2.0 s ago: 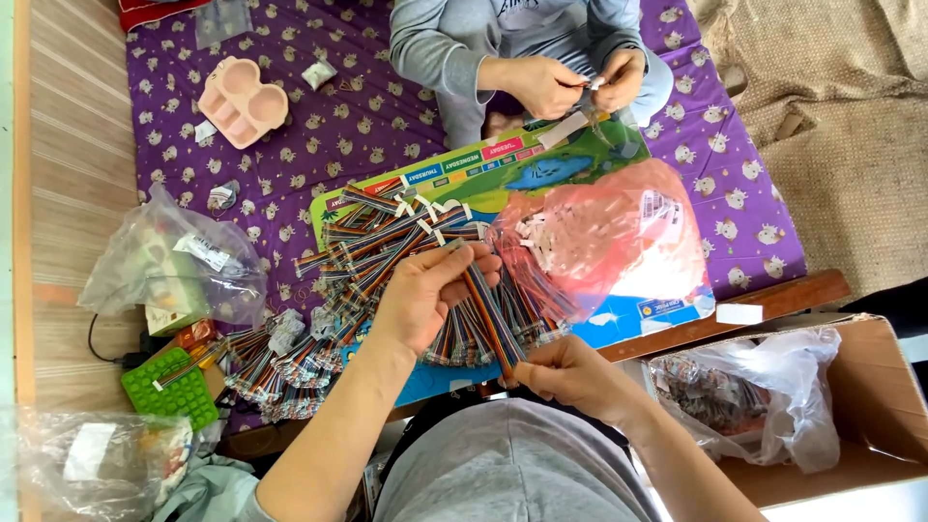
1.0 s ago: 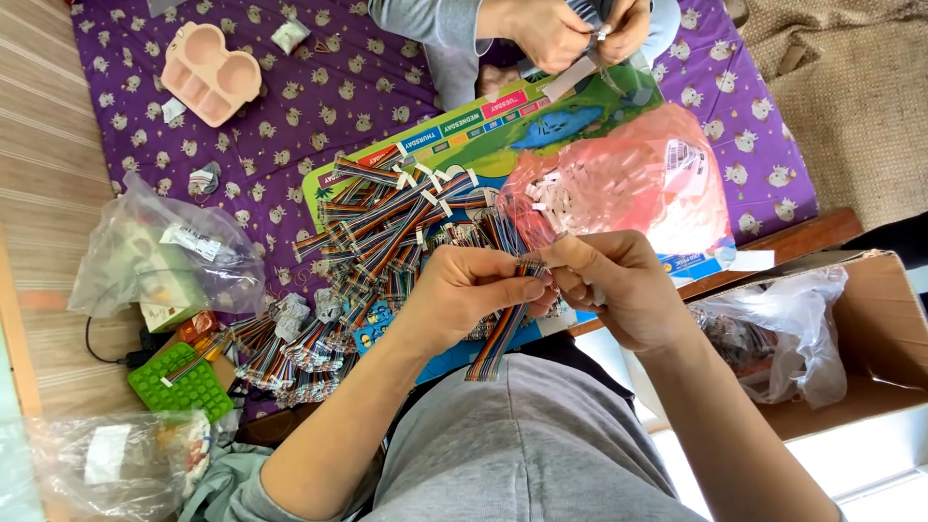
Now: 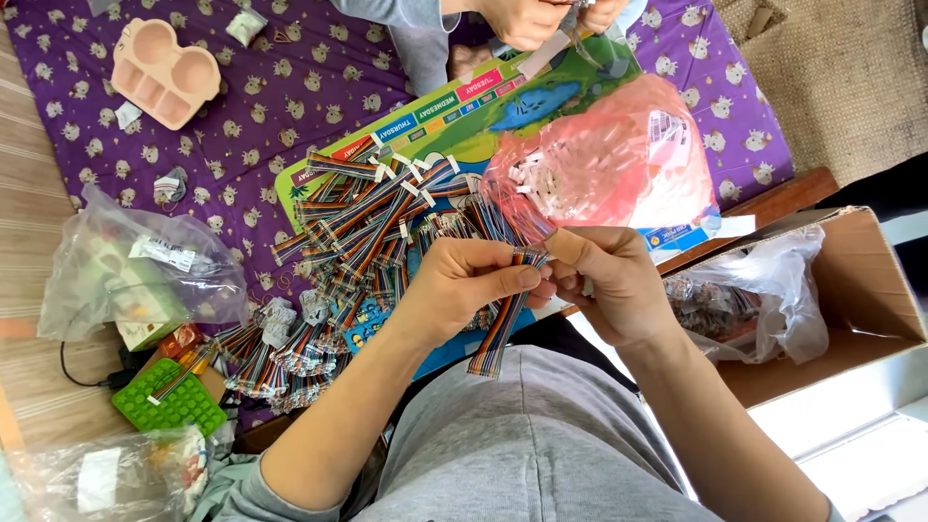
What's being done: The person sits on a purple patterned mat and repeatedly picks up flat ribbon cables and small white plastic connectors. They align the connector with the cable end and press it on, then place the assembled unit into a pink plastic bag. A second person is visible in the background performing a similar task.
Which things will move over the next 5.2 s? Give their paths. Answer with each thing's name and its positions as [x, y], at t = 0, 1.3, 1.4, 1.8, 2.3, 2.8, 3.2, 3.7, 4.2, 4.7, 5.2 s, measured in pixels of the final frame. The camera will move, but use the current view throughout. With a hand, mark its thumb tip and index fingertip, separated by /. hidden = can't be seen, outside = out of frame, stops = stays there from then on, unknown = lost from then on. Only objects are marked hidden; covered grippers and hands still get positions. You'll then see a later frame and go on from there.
rainbow ribbon cable: [505, 316] [486, 301] [493, 305] [486, 306] [462, 307] [457, 304] [459, 298] [463, 300] [465, 297] [456, 304] [464, 308]
handful of white plastic connectors: [587, 287] [574, 312] [566, 313] [587, 311] [598, 314] [599, 313] [596, 311] [595, 311] [586, 299] [577, 287] [578, 284]
left hand: [540, 281]/[546, 277] [529, 309]/[533, 314] [531, 319]/[536, 320] [535, 314]/[540, 313] [523, 308]/[527, 312] [520, 305]/[523, 313] [513, 299]/[523, 308] [514, 297]/[520, 309] [518, 298]/[518, 318] [500, 277]/[505, 296] [512, 273]/[511, 300]
right hand: [555, 237]/[556, 270] [535, 272]/[523, 279] [524, 275]/[513, 265] [535, 289]/[523, 280] [548, 296]/[539, 281] [547, 296]/[536, 281] [543, 289]/[531, 277] stops

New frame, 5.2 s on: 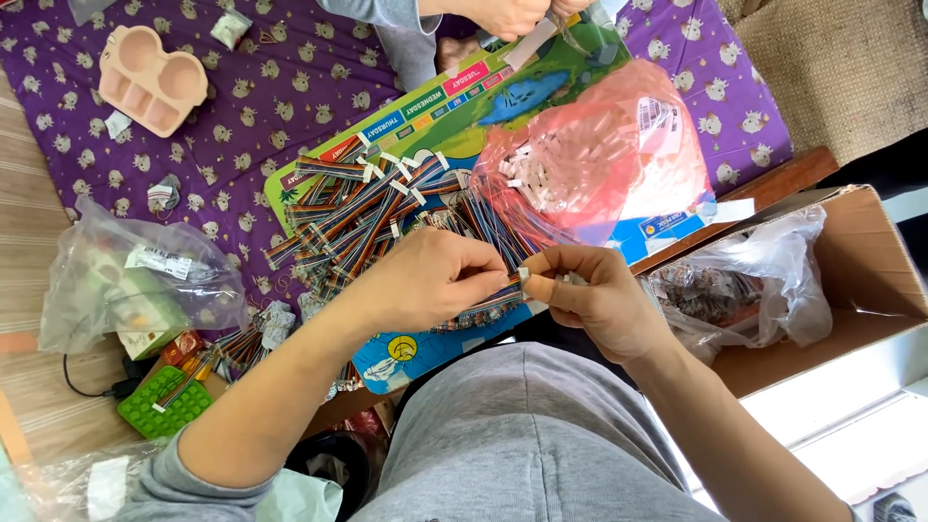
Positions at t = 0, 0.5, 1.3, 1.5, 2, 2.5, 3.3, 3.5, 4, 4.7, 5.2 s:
rainbow ribbon cable: [452, 309] [457, 298] [463, 273] [463, 270] [385, 219] stops
rainbow ribbon cable: hidden hidden hidden hidden hidden [477, 248] [478, 251] [476, 252] [460, 231] [481, 258] [498, 315]
small white plastic connector: [523, 278] [520, 278] [510, 259] [505, 254] [431, 190] stops
left hand: [499, 272]/[499, 299] [499, 283]/[496, 313] [494, 273]/[483, 294] [490, 269]/[487, 284] [498, 272]/[488, 275] [488, 268]/[486, 279] [496, 290]/[488, 284] [496, 293]/[497, 297] [503, 284]/[514, 261] [470, 205]/[484, 188] [535, 277]/[535, 280]
right hand: [527, 286]/[523, 278] [522, 285]/[522, 282] [511, 264]/[512, 260] [508, 258]/[509, 254] [505, 299]/[521, 298] [507, 282]/[519, 297] [510, 291]/[511, 296] [502, 290]/[502, 304] [499, 297]/[495, 299] [521, 318]/[518, 319] [518, 233]/[529, 264]

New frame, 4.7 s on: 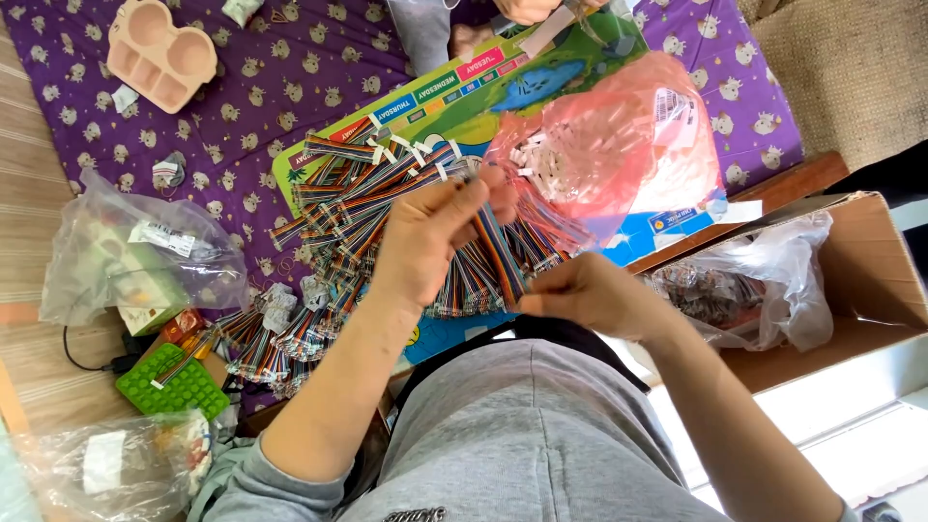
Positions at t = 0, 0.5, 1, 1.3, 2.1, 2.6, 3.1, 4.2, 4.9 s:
rainbow ribbon cable: [490, 242] [506, 299] [503, 300] [497, 308] [483, 313] [473, 296] [473, 306] [448, 307] [448, 302]
small white plastic connector: hidden hidden hidden hidden hidden [542, 249] [528, 257] [535, 281] [531, 278]
handful of white plastic connectors: hidden hidden [586, 273] [586, 279] [582, 288] [572, 274] [575, 291] [595, 303] [576, 269]
left hand: [483, 186]/[497, 170] [545, 261]/[545, 264] [538, 265]/[544, 257] [535, 268]/[538, 260] [535, 261]/[543, 260] [517, 256]/[524, 259] [523, 280]/[529, 281] [518, 301]/[521, 305] [511, 299]/[516, 306]
right hand: [527, 305]/[523, 307] [530, 216]/[540, 249] [531, 220]/[536, 244] [537, 206]/[535, 257] [533, 216]/[521, 235] [546, 243]/[523, 225] [529, 260]/[523, 260] [543, 286]/[530, 269] [534, 286]/[530, 274]

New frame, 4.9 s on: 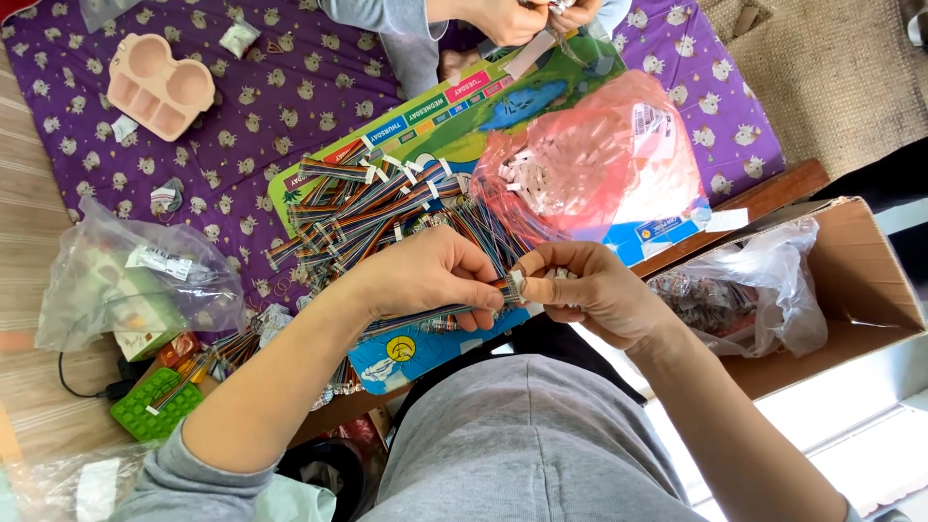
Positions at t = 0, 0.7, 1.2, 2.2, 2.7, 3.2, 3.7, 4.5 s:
rainbow ribbon cable: [438, 310] [438, 313] [436, 316] [462, 278] [385, 212] stops
rainbow ribbon cable: hidden hidden hidden hidden [490, 250] [478, 231] [485, 238] [465, 221]
small white plastic connector: [518, 284] [518, 286] [512, 276] [506, 258] [432, 190] stops
left hand: [499, 305]/[504, 311] [507, 309]/[507, 313] [507, 293]/[511, 314] [491, 273]/[480, 293] [492, 265]/[483, 274] [495, 269]/[489, 271] [476, 272]/[477, 276] [493, 253]/[491, 257]
right hand: [521, 292]/[517, 281] [523, 295]/[523, 285] [516, 285]/[516, 279] [509, 265]/[510, 261] [511, 285]/[509, 285] [503, 286]/[497, 296] [500, 280]/[497, 282] [495, 284]/[490, 289]

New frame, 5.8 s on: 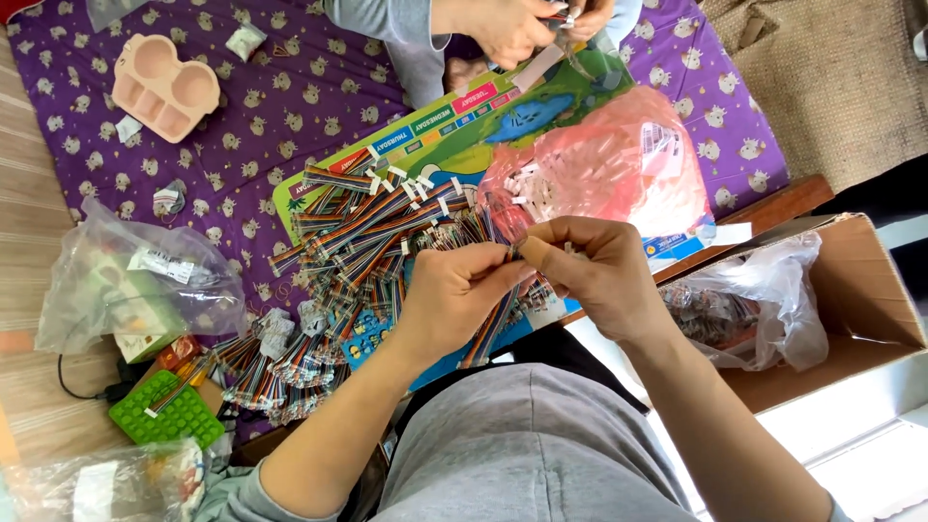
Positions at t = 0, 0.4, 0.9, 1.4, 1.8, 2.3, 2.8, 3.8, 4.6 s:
rainbow ribbon cable: [494, 315] [501, 325] [492, 331] [487, 332] [478, 333] [471, 326] [450, 317] [453, 321] [440, 328]
small white plastic connector: hidden hidden hidden hidden hidden hidden [527, 275] [509, 292] [524, 296]
handful of white plastic connectors: hidden [570, 251] [565, 266] [560, 282] [555, 296] [556, 296] [556, 296] [558, 297] [584, 325]
left hand: [529, 264]/[506, 296] [524, 280]/[530, 288] [529, 287]/[534, 293] [519, 284]/[523, 293] [515, 288]/[516, 297] [513, 280]/[522, 285] [492, 283]/[500, 285] [507, 317]/[511, 318] [503, 325]/[506, 327]
right hand: [523, 244]/[522, 237] [516, 249]/[522, 248] [503, 264]/[496, 260] [513, 255]/[502, 264] [513, 253]/[485, 255] [494, 247]/[491, 247] [532, 270]/[510, 257] [515, 314]/[507, 288] [537, 303]/[523, 292]

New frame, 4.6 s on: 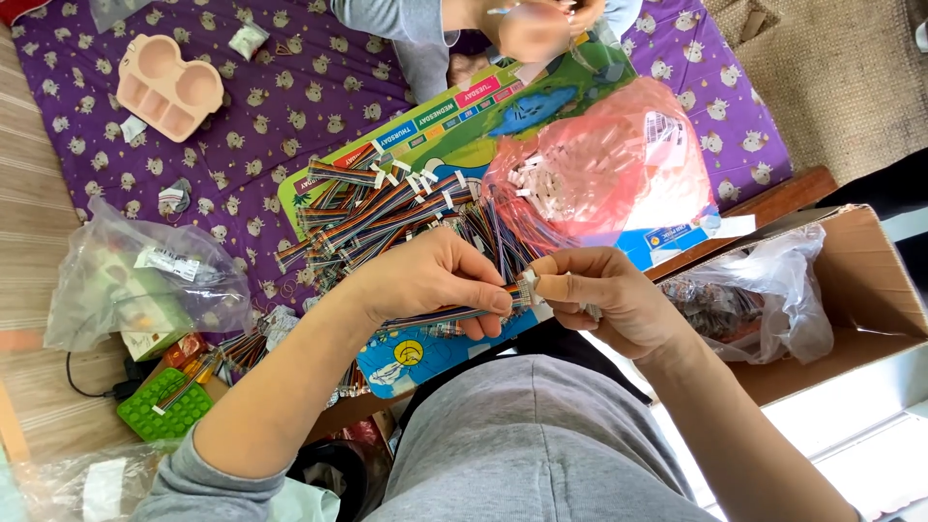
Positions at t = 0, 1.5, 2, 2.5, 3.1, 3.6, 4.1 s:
rainbow ribbon cable: [447, 315] [444, 310] [451, 300] [469, 278] [483, 268] [429, 259] [383, 216]
small white plastic connector: [529, 283] [513, 286] [513, 282] [519, 266] [535, 259] [507, 244] hidden
handful of white plastic connectors: [589, 310] [557, 283] [558, 282] [558, 267] [572, 254] hidden hidden
left hand: [509, 310]/[512, 313] [498, 303]/[501, 314] [494, 292]/[493, 319] [498, 281]/[487, 298] [514, 287]/[508, 268] [484, 256]/[486, 258] [509, 282]/[499, 281]
right hand: [542, 289]/[528, 279] [517, 292]/[517, 282] [513, 284]/[510, 278] [521, 273]/[521, 265] [541, 261]/[536, 257] [530, 255]/[526, 265] [526, 295]/[519, 287]

